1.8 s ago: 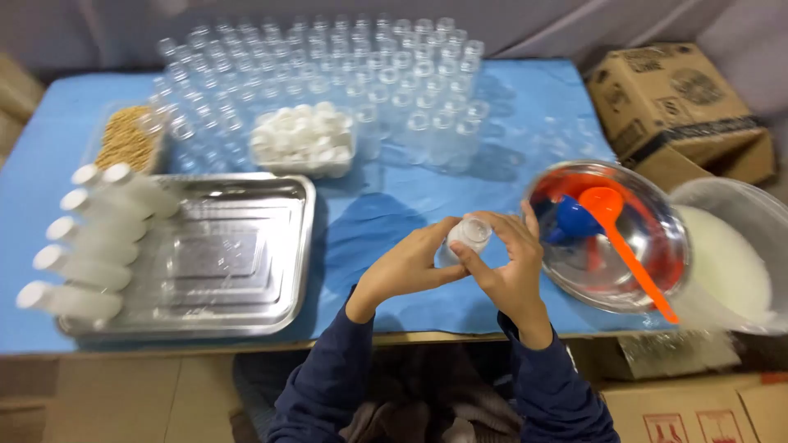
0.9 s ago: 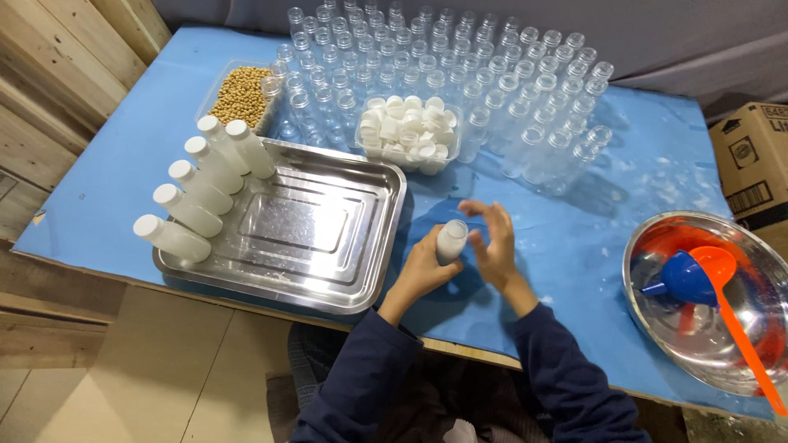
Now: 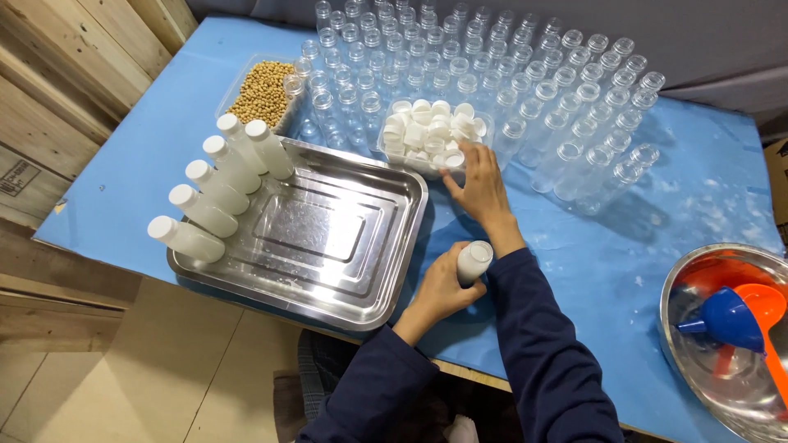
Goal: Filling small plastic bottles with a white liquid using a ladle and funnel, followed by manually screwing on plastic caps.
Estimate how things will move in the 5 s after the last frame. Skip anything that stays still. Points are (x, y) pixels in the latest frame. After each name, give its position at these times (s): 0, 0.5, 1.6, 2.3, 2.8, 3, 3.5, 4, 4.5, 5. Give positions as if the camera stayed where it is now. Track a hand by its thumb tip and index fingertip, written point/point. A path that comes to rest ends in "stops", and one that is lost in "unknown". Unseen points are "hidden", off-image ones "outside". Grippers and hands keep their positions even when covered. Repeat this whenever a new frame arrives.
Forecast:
plastic bottle of white liquid: (470, 265) (471, 265) (471, 265) (471, 265) (472, 263) (472, 261) (469, 267) (475, 259) (477, 249) (486, 266)
white plastic screw cap: hidden hidden (478, 153) (497, 167) (498, 245) (486, 245) (479, 251) (487, 252) (491, 244) (502, 260)
left hand: (482, 283)/(476, 247) (482, 283)/(476, 248) (483, 284)/(474, 249) (481, 285)/(474, 249) (483, 285)/(478, 249) (481, 285)/(475, 248) (487, 276)/(478, 249) (500, 269)/(492, 251) (502, 264)/(489, 245) (510, 283)/(499, 259)
right hand: (442, 175)/(458, 147) (446, 178)/(465, 169) (477, 149)/(478, 152) (509, 159)/(495, 139) (488, 259)/(489, 221) (479, 259)/(485, 213) (471, 262)/(468, 242) (480, 264)/(479, 240) (493, 254)/(489, 235) (498, 271)/(486, 233)

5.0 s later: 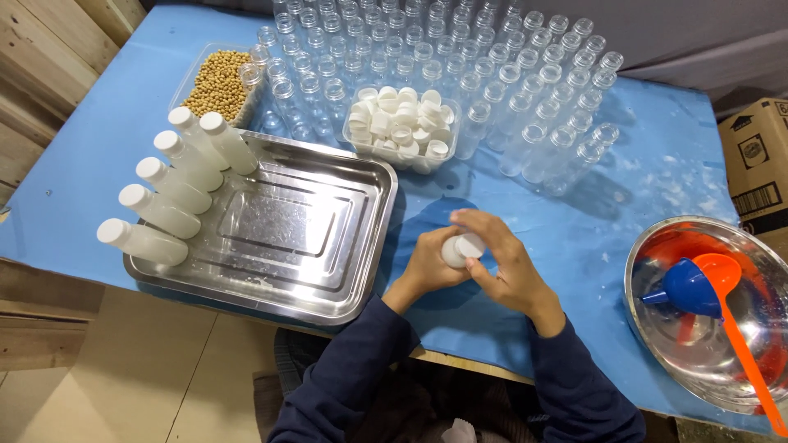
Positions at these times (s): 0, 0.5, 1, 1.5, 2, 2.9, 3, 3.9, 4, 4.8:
plastic bottle of white liquid: (457, 251) (453, 248) (459, 256) (458, 253) (456, 248) (499, 209) (491, 223) (474, 240) stops
white plastic screw cap: (469, 245) (464, 241) (473, 258) (473, 257) (472, 248) (544, 210) (532, 211) (494, 223) (505, 217) (501, 218)
left hand: (481, 267)/(469, 244) (480, 256)/(467, 239) (466, 259)/(467, 242) (466, 256)/(465, 236) (462, 245)/(455, 233) (448, 242)/(444, 205) (450, 238)/(448, 203) (454, 242)/(452, 218) stops
right hand: (466, 256)/(453, 218) (449, 251)/(463, 211) (455, 252)/(489, 257) (450, 258)/(486, 254) (453, 243)/(485, 249) (538, 187)/(518, 207) (512, 198)/(513, 215) (465, 223)/(480, 218) (479, 213)/(485, 216) (474, 216)/(482, 217)

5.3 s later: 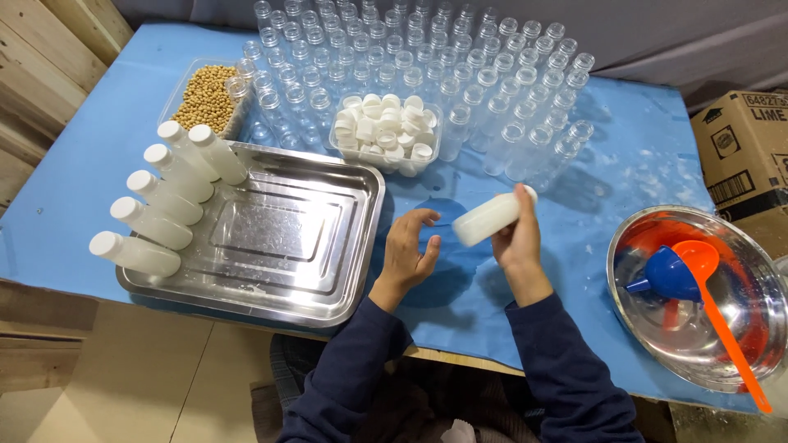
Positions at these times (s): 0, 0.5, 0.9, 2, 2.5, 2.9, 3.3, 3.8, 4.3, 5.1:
plastic bottle of white liquid: (491, 217) (459, 236) (354, 242) (227, 198) (208, 179) stops
white plastic screw cap: (527, 197) (480, 218) (356, 225) (209, 178) (189, 161) stops
left hand: (437, 236)/(437, 219) (463, 268)/(448, 222) (379, 259)/(351, 220) (242, 212)/(227, 205) (239, 217)/(230, 217) (240, 217)/(234, 214) (242, 218)/(233, 213) (247, 226)/(243, 222) (292, 251)/(280, 240) (469, 213)/(454, 186)
right hand: (519, 184)/(510, 199) (455, 219)/(469, 217) (343, 235)/(358, 215) (227, 212)/(240, 177) (230, 212)/(239, 207) (232, 211)/(240, 204) (239, 212)/(245, 201) (244, 220)/(250, 211) (279, 241)/(278, 227) (468, 202)/(472, 187)

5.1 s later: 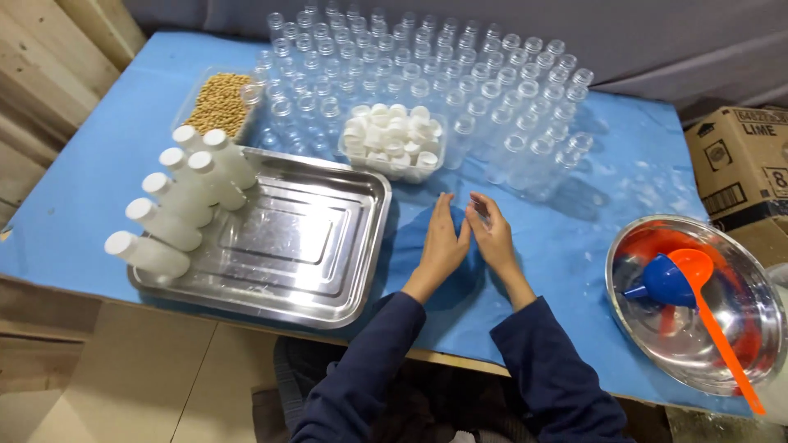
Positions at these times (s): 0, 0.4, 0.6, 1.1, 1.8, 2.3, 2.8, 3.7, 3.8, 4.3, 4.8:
empty clear plastic bottle: (458, 144) (458, 144) (457, 145) (460, 150) (504, 211) (603, 296) outside outside outside (771, 317) (697, 298)
blue plastic funnel: (665, 282) (665, 282) (665, 282) (665, 282) (665, 282) (665, 282) (665, 282) (653, 265) (654, 265) (678, 257) outside
left hand: (467, 220)/(454, 194) (460, 177)/(445, 163) (468, 163)/(444, 147) (470, 171)/(445, 150) (518, 222)/(502, 194) (610, 323)/(609, 284) (781, 319)/outside (681, 302)/(673, 297) (681, 309)/(675, 299) (684, 251)/(684, 247) (752, 239)/(757, 233)
right hand: (467, 209)/(471, 195) (462, 173)/(473, 159) (454, 171)/(472, 147) (449, 177)/(469, 147) (490, 224)/(513, 198) (571, 323)/(612, 283) (774, 337)/outside outside outside (744, 304)/(776, 295) (683, 290)/(711, 291)

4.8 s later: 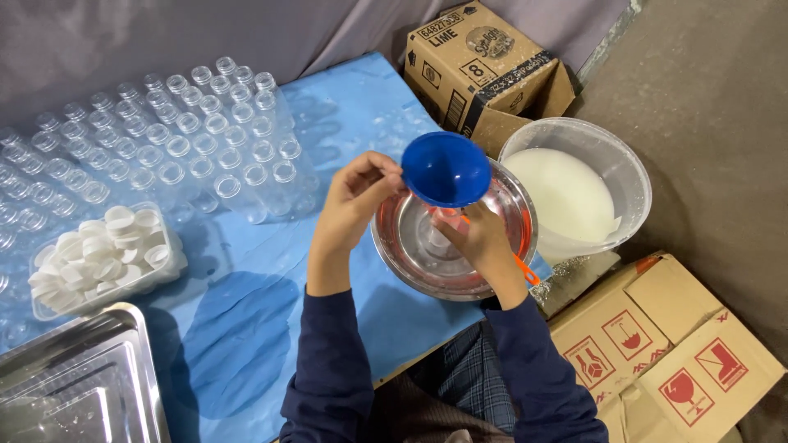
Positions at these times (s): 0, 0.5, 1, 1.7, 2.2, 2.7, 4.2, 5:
blue plastic funnel: (446, 171) (458, 190) (463, 187) (453, 198) (453, 197) (455, 194) (454, 196) (451, 188)
orange plastic ladle: (490, 234) (490, 234) (490, 234) (490, 217) (488, 215) (583, 167) (545, 177) (554, 167)
left hand: (403, 177)/(404, 170) (417, 186)/(424, 178) (421, 180)/(430, 172) (415, 196)/(419, 204) (417, 206)/(418, 217) (413, 196)/(419, 214) (408, 196)/(414, 214) (404, 197)/(411, 212)
right hand: (434, 222)/(452, 209) (469, 247)/(498, 221) (508, 264)/(536, 245) (522, 233)/(527, 220) (504, 237)/(495, 218) (613, 202)/(609, 186) (553, 174)/(549, 174) (553, 168)/(554, 168)

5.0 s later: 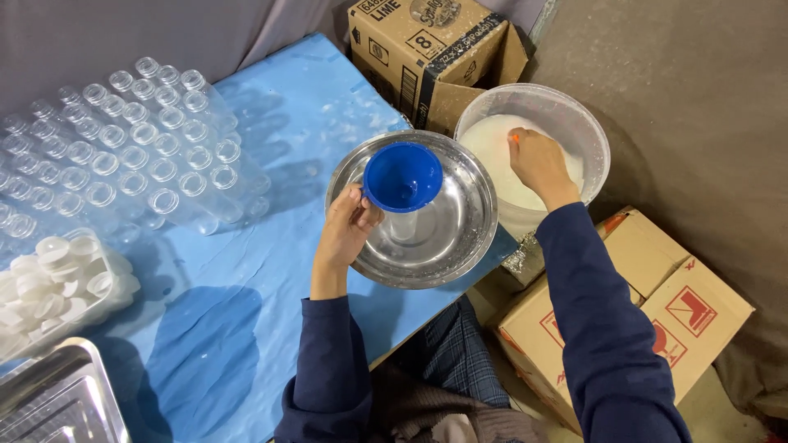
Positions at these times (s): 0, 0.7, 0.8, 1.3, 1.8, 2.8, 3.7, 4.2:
orange plastic ladle: (513, 139) (532, 145) (524, 138) (517, 185) (500, 144) (508, 153) (517, 158) (552, 142)
right hand: (512, 140)/(514, 140) (530, 148)/(537, 152) (521, 140)/(525, 141) (516, 175)/(518, 183) (506, 143)/(502, 140) (528, 154)/(522, 153) (543, 172)/(535, 167) (605, 163)/(592, 155)

